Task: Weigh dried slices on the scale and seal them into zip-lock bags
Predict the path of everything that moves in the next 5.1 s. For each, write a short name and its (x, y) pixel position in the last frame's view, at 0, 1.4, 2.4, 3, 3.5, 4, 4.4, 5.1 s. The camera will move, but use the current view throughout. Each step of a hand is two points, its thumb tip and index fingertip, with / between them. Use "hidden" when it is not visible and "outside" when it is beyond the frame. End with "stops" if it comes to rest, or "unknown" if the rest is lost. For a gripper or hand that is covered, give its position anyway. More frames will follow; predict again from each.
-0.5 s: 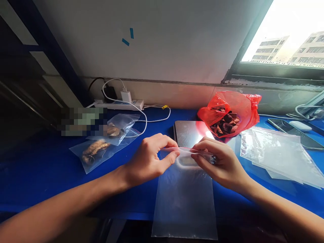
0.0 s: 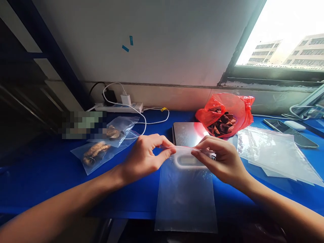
empty clear zip-lock bag: (186, 189) (191, 200) (190, 194) (208, 164) (279, 150) stops
zip-lock bag with dried slices: (115, 132) (115, 132) (115, 132) (115, 132) (119, 130) (114, 123) (169, 155) (171, 169)
left hand: (173, 149)/(174, 152) (180, 156)/(181, 159) (176, 154)/(176, 157) (165, 141)/(164, 146) (122, 129)/(117, 123) (116, 120)/(116, 113) (164, 161)/(174, 152) (176, 160)/(171, 169)
right hand: (194, 151)/(196, 156) (187, 156)/(186, 160) (189, 154)/(188, 158) (221, 135)/(219, 136) (282, 132)/(282, 132) (236, 131)/(231, 126) (182, 149)/(176, 157) (181, 155)/(184, 167)

